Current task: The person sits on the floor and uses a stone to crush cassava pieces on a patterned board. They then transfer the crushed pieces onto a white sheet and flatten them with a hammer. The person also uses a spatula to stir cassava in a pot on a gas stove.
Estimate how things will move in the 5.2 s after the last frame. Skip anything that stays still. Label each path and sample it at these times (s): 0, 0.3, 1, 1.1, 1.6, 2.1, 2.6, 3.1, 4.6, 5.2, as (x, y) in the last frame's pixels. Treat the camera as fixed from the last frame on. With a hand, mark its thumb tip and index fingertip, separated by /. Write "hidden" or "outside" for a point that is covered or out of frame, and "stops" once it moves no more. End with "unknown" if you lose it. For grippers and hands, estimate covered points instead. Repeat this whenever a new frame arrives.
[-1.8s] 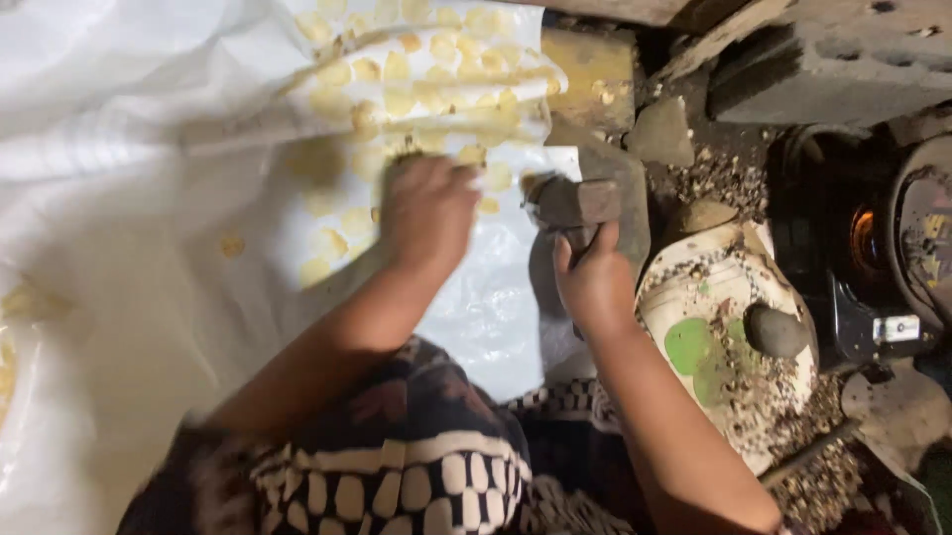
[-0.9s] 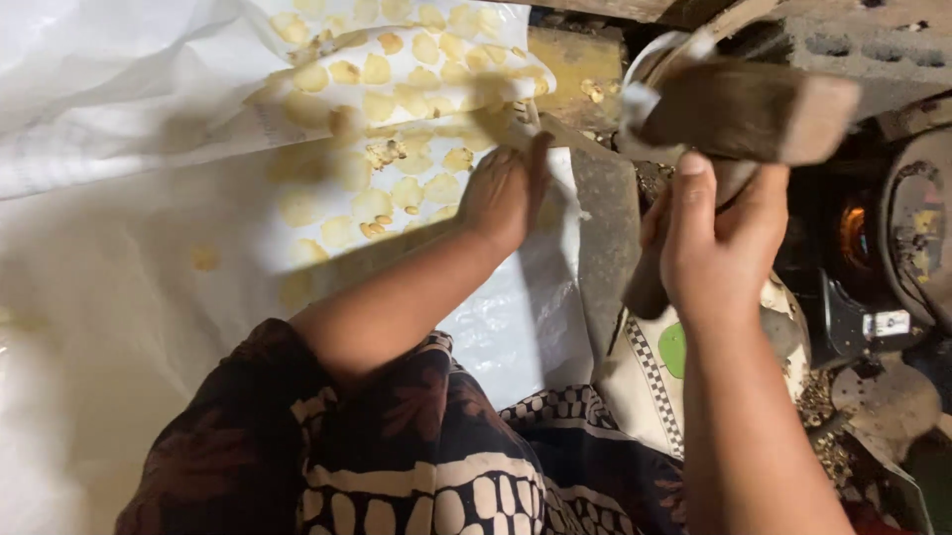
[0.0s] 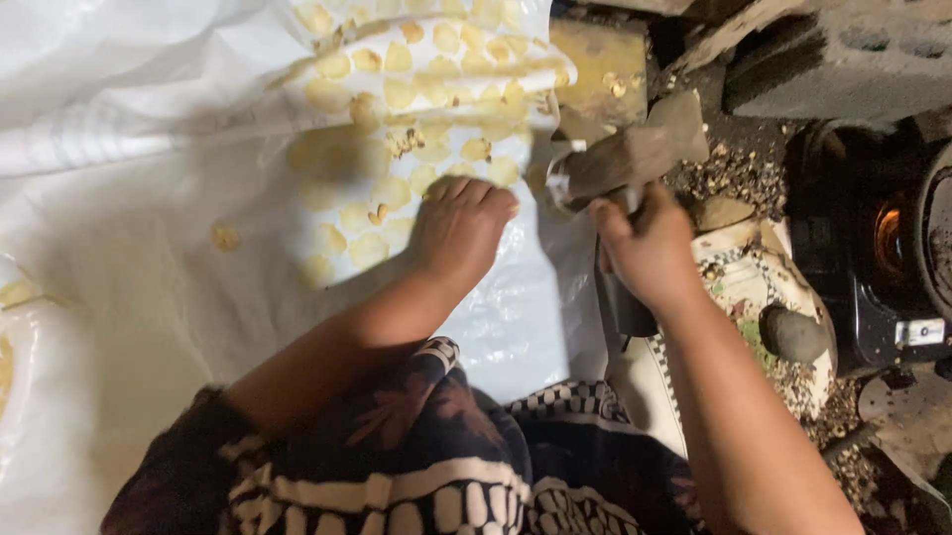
metal hammer with a brown handle: (619, 189) (639, 193) (544, 197) (553, 174) (522, 242) (513, 243) (515, 219) (482, 250) (476, 236) (457, 251)
left hand: (511, 212)/(503, 211) (501, 206)/(499, 200) (434, 206)/(436, 201) (438, 210)/(444, 203) (417, 223)/(423, 193) (390, 232)/(387, 215) (439, 241)/(449, 225) (354, 209)/(364, 190) (354, 247)/(347, 216) (368, 249)/(356, 212)
right hand: (583, 212)/(606, 219) (597, 218)/(613, 229) (531, 215)/(562, 208) (538, 198)/(571, 194) (507, 267)/(545, 260) (496, 267)/(536, 258) (504, 245)/(535, 237) (479, 278)/(511, 263) (455, 273)/(491, 273) (447, 282)/(480, 261)

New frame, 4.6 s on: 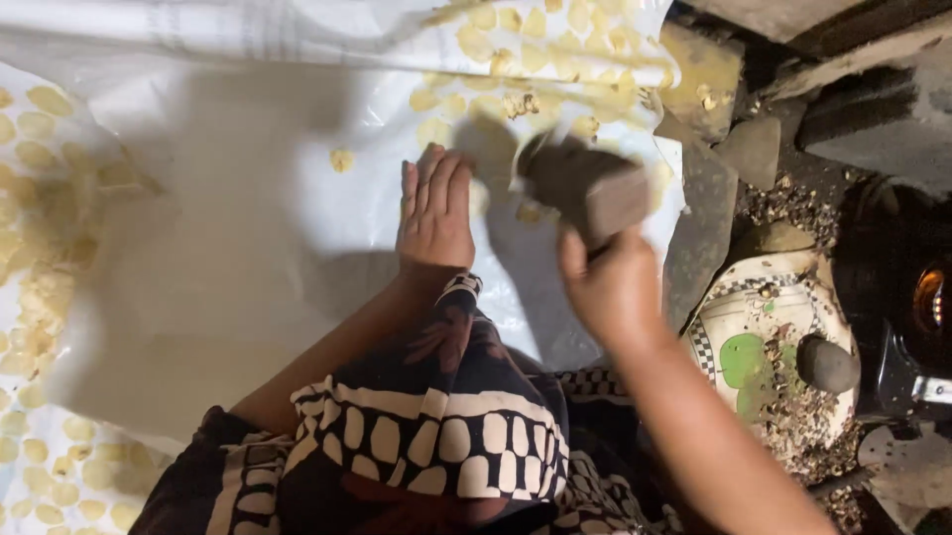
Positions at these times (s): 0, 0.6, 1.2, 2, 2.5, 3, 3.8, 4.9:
metal hammer with a brown handle: (591, 205) (555, 219) (552, 220) (631, 269) (640, 274) stops
slotted spatula with a wooden handle: hidden hidden hidden outside outside outside outside (926, 392)
left hand: (463, 195)/(468, 164) (470, 200)/(472, 162) (484, 168)/(511, 139) (547, 162)/(572, 138) unknown
right hand: (564, 235)/(594, 243) (541, 245)/(575, 232) (546, 256)/(575, 240) (640, 320)/(651, 285) (782, 418)/(780, 410) outside outside outside

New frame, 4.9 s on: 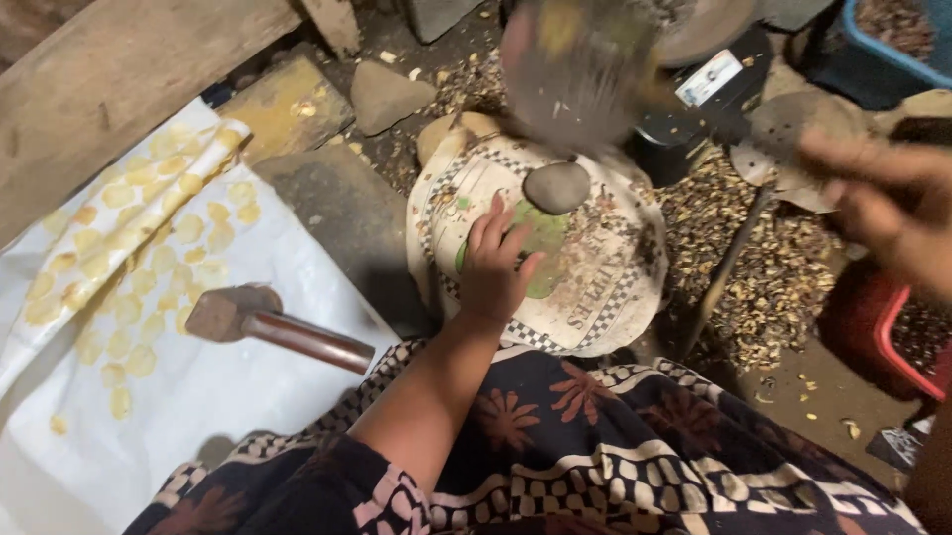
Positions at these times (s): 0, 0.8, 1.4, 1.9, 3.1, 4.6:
round grey stone: (556, 187) (556, 187) (556, 187) (556, 187) (556, 187) (573, 244)
slotted spatula with a wooden handle: (677, 107) (717, 24) (678, 51) (769, 6) (693, 44) (686, 83)
left hand: (544, 255)/(528, 224) (535, 258)/(525, 227) (533, 260)/(525, 227) (532, 260)/(523, 227) (518, 250)/(525, 227) (540, 253)/(532, 238)
right hand: (827, 184)/(804, 136) (753, 71)/(751, 47) (730, 85)/(721, 73) (793, 84)/(799, 39) (726, 92)/(726, 67) (563, 267)/(567, 226)

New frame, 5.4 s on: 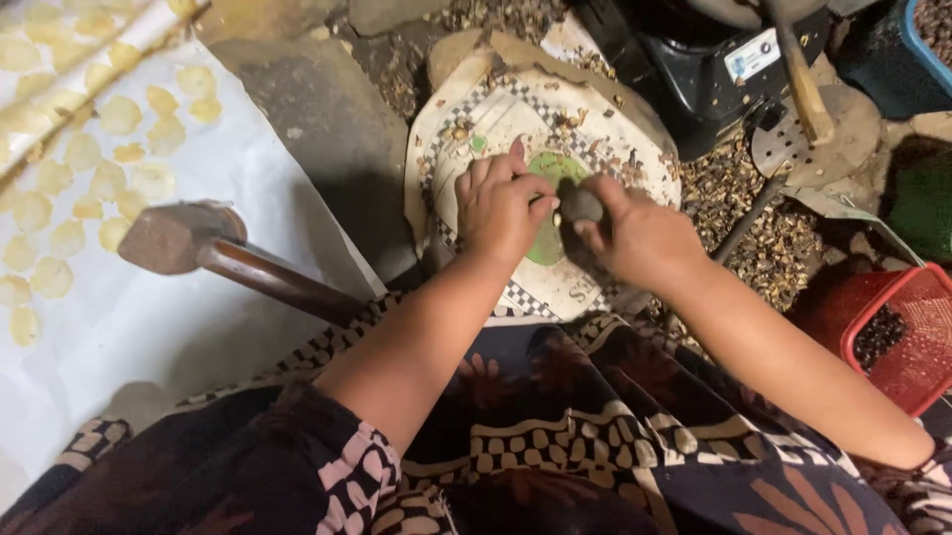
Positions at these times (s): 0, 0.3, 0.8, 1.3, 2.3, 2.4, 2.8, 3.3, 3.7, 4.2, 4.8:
round grey stone: (583, 208) (562, 200) (577, 204) (575, 186) (550, 199) (560, 203) (550, 184) (568, 203) (544, 186) (549, 199) (567, 179)
left hand: (548, 207)/(545, 196) (525, 203)/(530, 184) (542, 206)/(542, 191) (521, 201)/(522, 184) (519, 197)/(522, 182) (527, 198)/(528, 185) (507, 201)/(513, 181) (533, 201)/(525, 191) (507, 206)/(509, 184) (517, 197)/(514, 183) (509, 193)/(513, 174)
right hand: (585, 234)/(584, 187) (558, 223)/(565, 176) (580, 234)/(579, 189) (566, 210)/(579, 169) (556, 228)/(562, 186) (560, 237)/(563, 188) (551, 215)/(553, 166) (569, 235)/(563, 190) (545, 216)/(550, 167) (556, 234)/(550, 188) (562, 200)/(579, 162)

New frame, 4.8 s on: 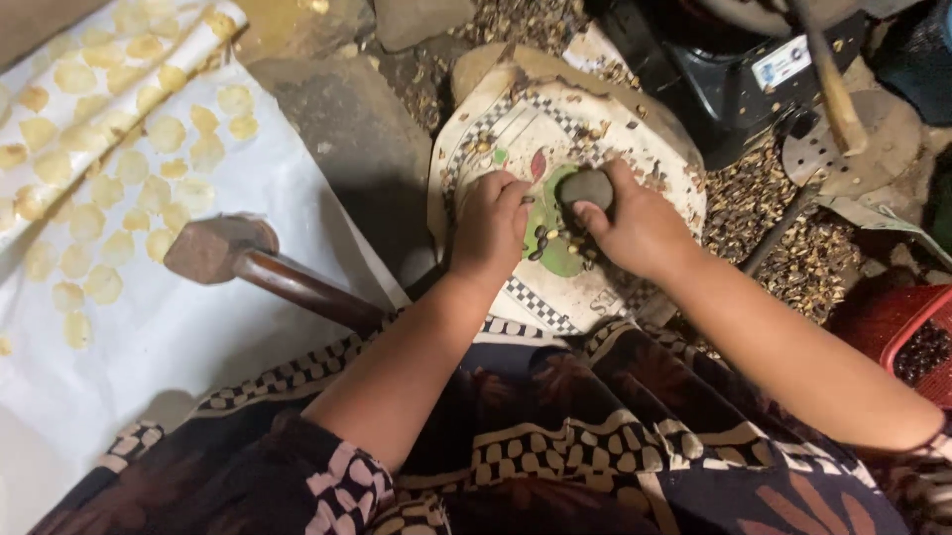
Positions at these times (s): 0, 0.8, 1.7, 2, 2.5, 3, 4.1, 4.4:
round grey stone: (586, 190) (573, 177) (563, 177) (546, 185) (619, 190) (616, 187) (621, 175) (657, 174)
left hand: (528, 203)/(531, 185) (526, 205)/(531, 189) (499, 207)/(503, 197) (501, 212)/(501, 210) (516, 161)/(526, 171) (554, 196)/(551, 186) (563, 225)/(572, 212) (556, 230)/(558, 225)
right hand: (580, 212)/(597, 174) (562, 214)/(580, 170) (556, 209)/(569, 167) (561, 223)/(560, 182) (614, 224)/(634, 185) (613, 216)/(635, 178) (624, 212)/(625, 164) (607, 211)/(611, 194)

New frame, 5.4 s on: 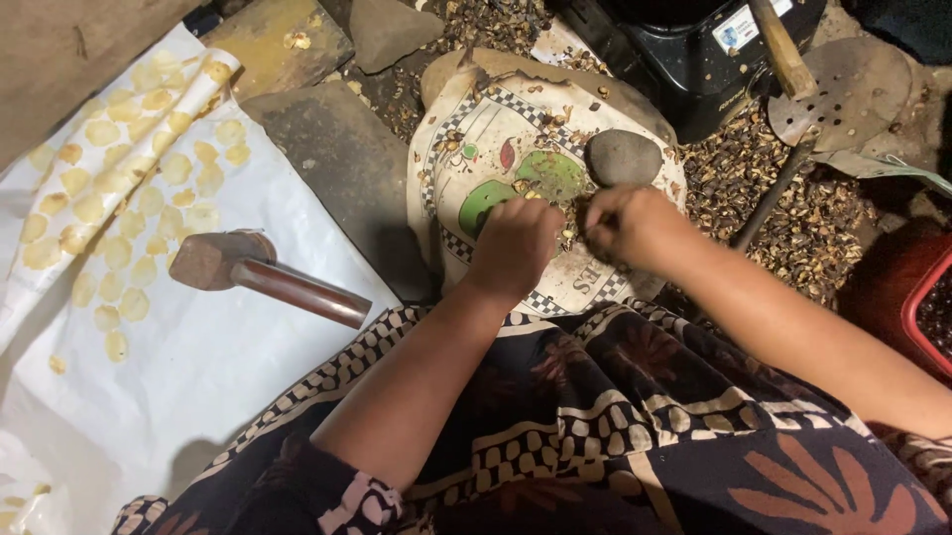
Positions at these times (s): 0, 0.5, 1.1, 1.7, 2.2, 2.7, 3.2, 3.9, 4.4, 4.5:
handful of small cassava pieces: (541, 216) (541, 216) (541, 216) (541, 216) (541, 216) (482, 203) (477, 188) (501, 197) outside outside
left hand: (549, 227)/(551, 223) (508, 202)/(514, 206) (529, 220)/(534, 219) (519, 184)/(526, 192) (528, 200)/(527, 201) (496, 169)/(492, 185) (480, 156)/(493, 156) (516, 167)/(533, 169) outside outside
right hand: (599, 242)/(594, 230) (587, 231)/(572, 227) (561, 223)/(562, 218) (570, 217)/(574, 208) (573, 247)/(574, 232) (559, 244)/(560, 235) (553, 232)/(557, 216) (550, 156)/(542, 143) (258, 291)/(267, 265) (234, 327)/(259, 283)

